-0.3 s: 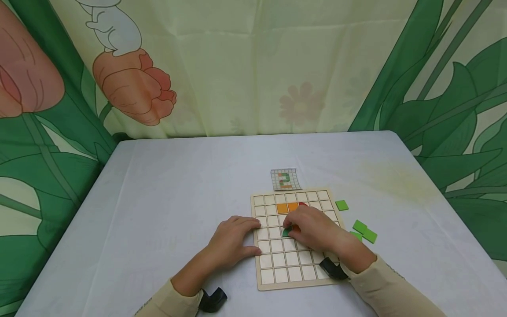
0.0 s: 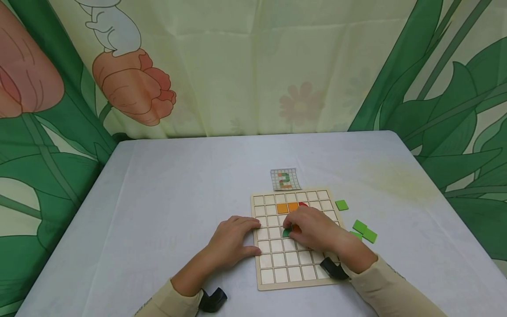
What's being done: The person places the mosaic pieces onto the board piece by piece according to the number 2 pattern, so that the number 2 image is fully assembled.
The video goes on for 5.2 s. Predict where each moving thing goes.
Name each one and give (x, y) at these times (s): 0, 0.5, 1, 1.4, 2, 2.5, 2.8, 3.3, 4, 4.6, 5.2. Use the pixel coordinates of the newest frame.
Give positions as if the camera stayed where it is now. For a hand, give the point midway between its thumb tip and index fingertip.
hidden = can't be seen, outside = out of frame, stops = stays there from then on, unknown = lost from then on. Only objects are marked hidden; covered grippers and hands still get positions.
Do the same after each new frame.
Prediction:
light green square tile: (341, 205) (341, 205) (341, 205) (341, 205) (341, 205) (341, 204) (341, 204) (341, 204) (342, 202) (334, 206) (321, 214)
right hand: (290, 233) (294, 226) (313, 210) (332, 199) (341, 198) (343, 204) (343, 204) (344, 204) (346, 203) (338, 206) (327, 214)

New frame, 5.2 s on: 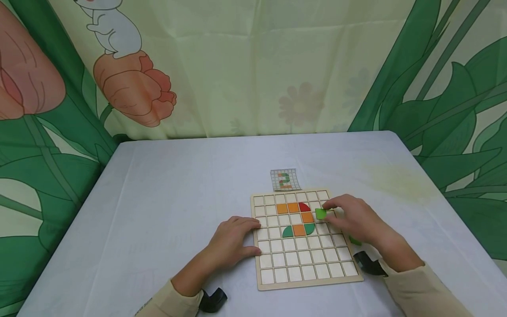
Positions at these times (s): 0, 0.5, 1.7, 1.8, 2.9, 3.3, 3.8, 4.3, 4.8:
light green square tile: (321, 214) (311, 224) (295, 239) (295, 239) (291, 245) stops
right hand: (326, 214) (317, 224) (300, 240) (300, 240) (295, 246) stops

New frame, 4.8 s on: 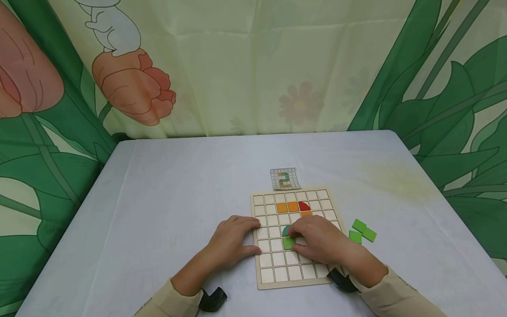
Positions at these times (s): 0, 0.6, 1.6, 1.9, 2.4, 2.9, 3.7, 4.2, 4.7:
right hand: (294, 243) (292, 241) (299, 235) (300, 233) (321, 222) (345, 222) (360, 225) stops

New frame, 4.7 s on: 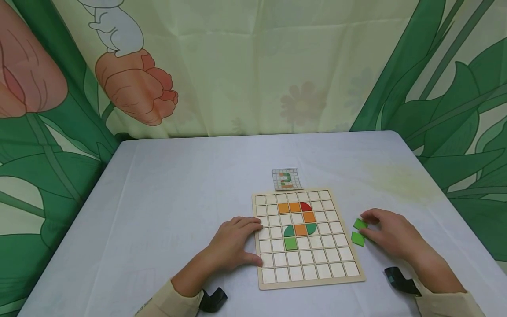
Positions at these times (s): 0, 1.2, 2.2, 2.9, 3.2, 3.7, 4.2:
light green square tile: (360, 225) (337, 231) (309, 243) (301, 252) (299, 254) (296, 258) (295, 258)
right hand: (364, 225) (341, 232) (313, 246) (304, 255) (303, 256) (301, 259) (299, 260)

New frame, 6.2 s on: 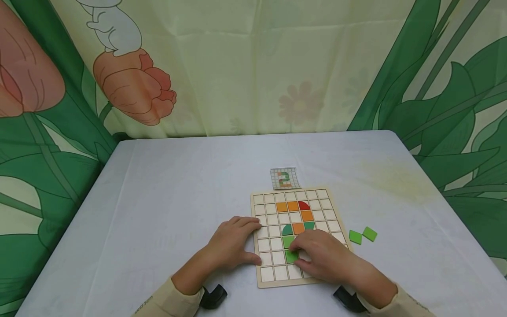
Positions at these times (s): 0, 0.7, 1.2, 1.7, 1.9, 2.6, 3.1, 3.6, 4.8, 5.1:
light green square tile: (356, 237) (356, 237) (356, 237) (356, 237) (356, 237) (356, 237) (355, 235) (354, 233) (332, 241) (326, 244)
right hand: (296, 259) (315, 242) (330, 233) (340, 230) (348, 228) (361, 237) (360, 238) (359, 236) (336, 244) (331, 246)

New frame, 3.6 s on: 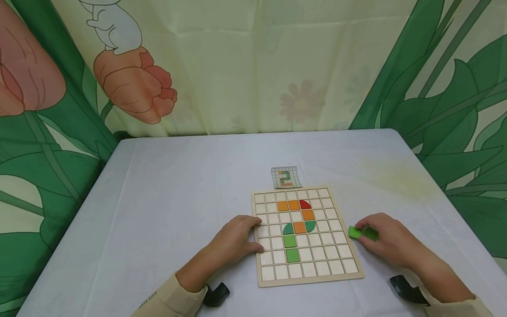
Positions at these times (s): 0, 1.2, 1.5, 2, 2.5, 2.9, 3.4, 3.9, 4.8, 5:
light green square tile: (355, 232) (333, 241) (327, 243) (320, 245) (315, 247) (311, 249) (308, 251) stops
right hand: (360, 236) (337, 244) (332, 246) (323, 247) (319, 250) (316, 251) (314, 253) stops

